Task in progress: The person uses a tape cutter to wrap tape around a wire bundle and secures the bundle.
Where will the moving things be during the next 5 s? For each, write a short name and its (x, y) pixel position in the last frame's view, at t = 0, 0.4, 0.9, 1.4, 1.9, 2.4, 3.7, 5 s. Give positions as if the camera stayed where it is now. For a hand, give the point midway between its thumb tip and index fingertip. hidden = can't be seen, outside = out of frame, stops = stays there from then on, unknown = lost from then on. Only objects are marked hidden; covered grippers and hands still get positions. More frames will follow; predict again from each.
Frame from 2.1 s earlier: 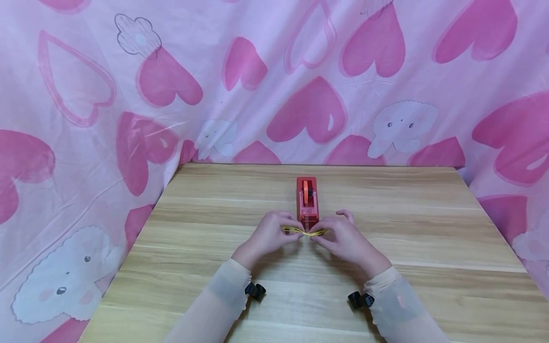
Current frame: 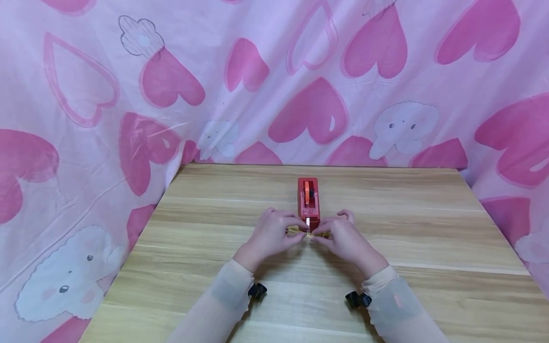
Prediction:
right hand: (313, 240) (314, 241) (314, 239) (314, 240) (315, 238) (319, 230) (318, 234) (316, 237)

